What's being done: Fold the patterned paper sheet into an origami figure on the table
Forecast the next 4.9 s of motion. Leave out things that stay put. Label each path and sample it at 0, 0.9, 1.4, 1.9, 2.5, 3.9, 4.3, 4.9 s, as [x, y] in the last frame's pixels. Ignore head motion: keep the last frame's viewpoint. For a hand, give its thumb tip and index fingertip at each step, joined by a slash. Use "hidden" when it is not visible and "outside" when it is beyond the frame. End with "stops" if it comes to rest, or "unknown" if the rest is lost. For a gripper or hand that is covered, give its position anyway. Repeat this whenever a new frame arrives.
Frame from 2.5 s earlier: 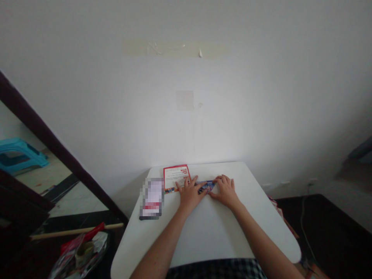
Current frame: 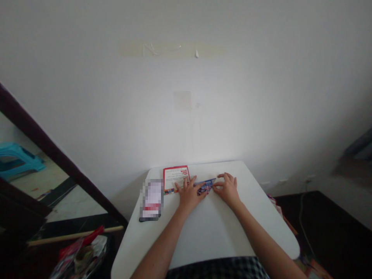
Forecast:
right hand: [214, 187]/[213, 187] [215, 180]/[216, 179] [214, 185]/[216, 180] [210, 191]/[215, 179] [215, 185]/[215, 182] [215, 184]/[214, 184] [218, 179]/[217, 179] [217, 181]/[217, 180]

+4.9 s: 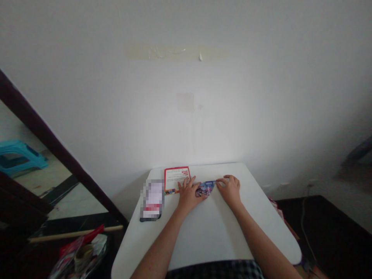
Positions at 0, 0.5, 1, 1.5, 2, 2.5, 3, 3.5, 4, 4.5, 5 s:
left hand: [205, 197]/[201, 184] [205, 193]/[203, 185] [197, 186]/[193, 173] [198, 190]/[199, 183] [203, 194]/[204, 189] [203, 195]/[204, 186] [202, 193]/[201, 187] [203, 193]/[204, 186] [203, 192]/[204, 187] [201, 192]/[204, 187] [203, 195]/[203, 187]
right hand: [218, 183]/[218, 181] [217, 185]/[214, 183] [218, 183]/[216, 183] [215, 187]/[213, 185] [215, 186]/[214, 184] [215, 189]/[209, 183] [213, 191]/[208, 187] [210, 193]/[209, 187] [210, 193]/[209, 190] [215, 188]/[212, 186] [216, 186]/[215, 187]

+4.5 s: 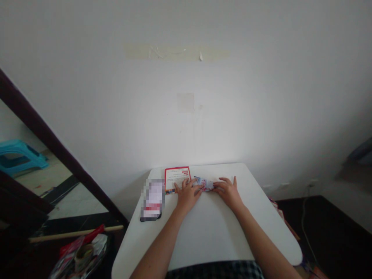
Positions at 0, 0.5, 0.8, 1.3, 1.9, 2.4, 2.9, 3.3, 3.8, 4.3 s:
right hand: [215, 188]/[213, 186] [216, 186]/[215, 187] [214, 184]/[214, 186] [212, 183]/[213, 186] [214, 184]/[214, 186] [220, 186]/[214, 183] [211, 195]/[206, 189] [218, 197]/[211, 193] [214, 190]/[211, 186] [216, 190]/[213, 186]

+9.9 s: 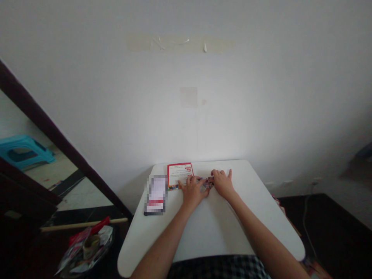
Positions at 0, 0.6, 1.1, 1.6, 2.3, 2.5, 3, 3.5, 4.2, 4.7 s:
right hand: [212, 177]/[212, 176] [211, 178]/[212, 177] [211, 178]/[212, 177] [211, 178]/[211, 176] [211, 178]/[212, 177] [214, 177]/[213, 173] [218, 185]/[216, 183] [220, 182]/[218, 180] [223, 180]/[222, 179] [221, 178]/[222, 179]

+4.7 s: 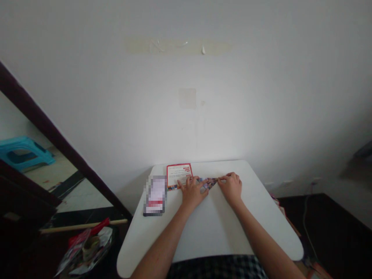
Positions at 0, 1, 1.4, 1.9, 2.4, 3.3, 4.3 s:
right hand: [220, 179]/[221, 179] [215, 183]/[215, 180] [214, 185]/[216, 180] [212, 186]/[216, 180] [210, 189]/[216, 180] [211, 188]/[216, 180] [212, 186]/[217, 179]

